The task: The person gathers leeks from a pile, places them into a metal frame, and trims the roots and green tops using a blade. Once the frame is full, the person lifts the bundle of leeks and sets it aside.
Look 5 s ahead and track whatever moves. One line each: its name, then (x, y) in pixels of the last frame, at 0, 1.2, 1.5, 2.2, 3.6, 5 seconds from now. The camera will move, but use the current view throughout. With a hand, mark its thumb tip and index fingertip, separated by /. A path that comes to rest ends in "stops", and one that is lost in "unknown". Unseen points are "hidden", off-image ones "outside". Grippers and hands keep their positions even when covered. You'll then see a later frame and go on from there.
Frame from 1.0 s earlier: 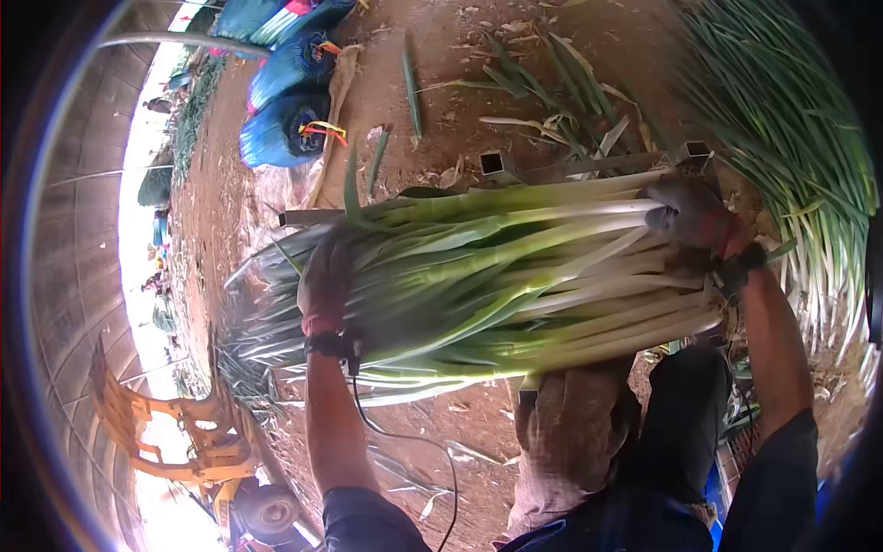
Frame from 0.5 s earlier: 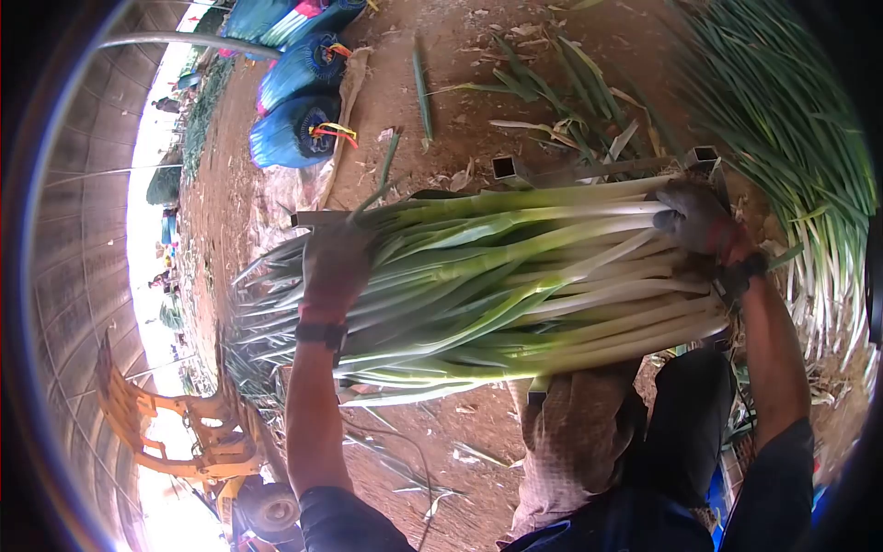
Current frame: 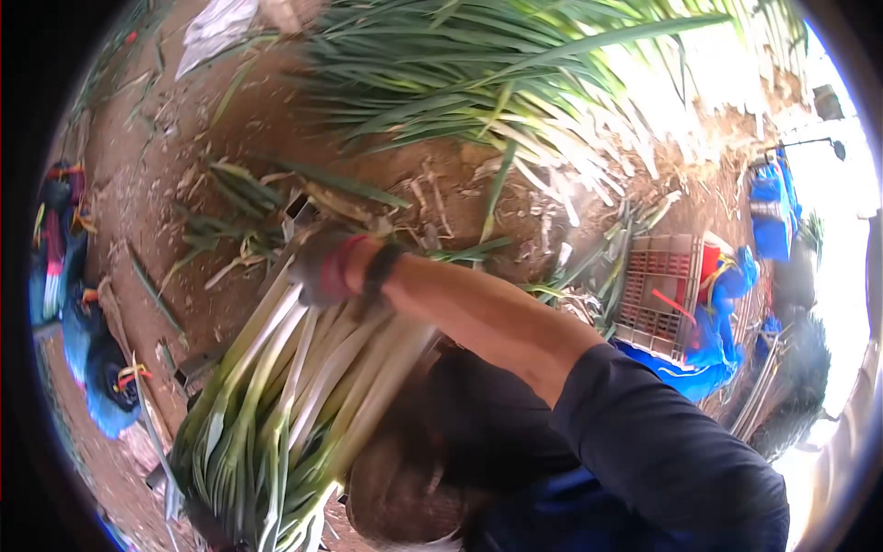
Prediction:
small bunch of leeks: hidden (448, 121) (454, 142) (442, 175) (490, 219) (562, 430)
left hand: (208, 480)/(206, 466) (348, 426)/(321, 398) (354, 428)/(339, 395) (422, 365)/(416, 349) (532, 248)/(528, 245) (224, 395)/(218, 268)
right hand: (308, 291)/(302, 279) (531, 165)/(532, 161) (547, 160)/(544, 160) (529, 187)/(526, 180) (586, 246)/(567, 261) (732, 491)/(702, 430)

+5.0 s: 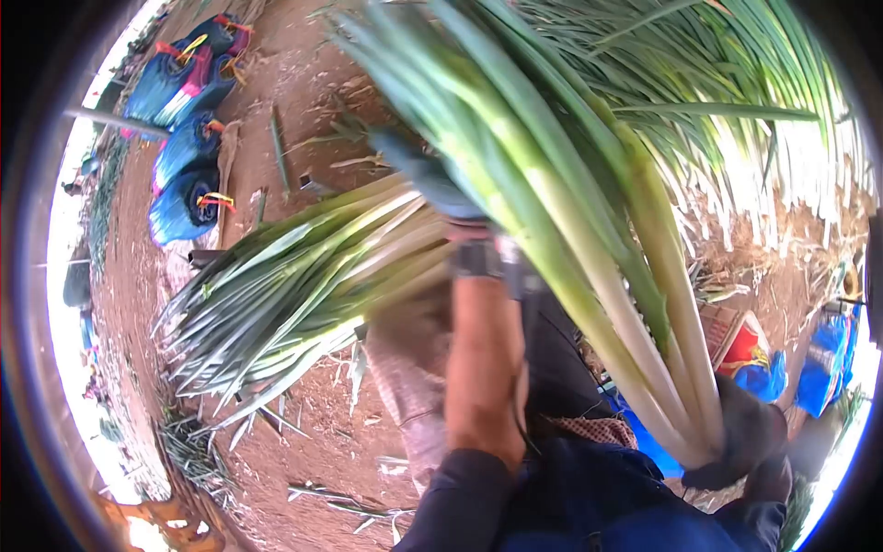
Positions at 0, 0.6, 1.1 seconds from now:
small bunch of leeks: (566, 214) (330, 277) (326, 268)
left hand: (392, 145)/(432, 96) (245, 344)/(268, 345) (290, 308)/(278, 295)
right hand: (685, 453)/(673, 369) (456, 225)/(423, 210) (440, 208)/(439, 202)

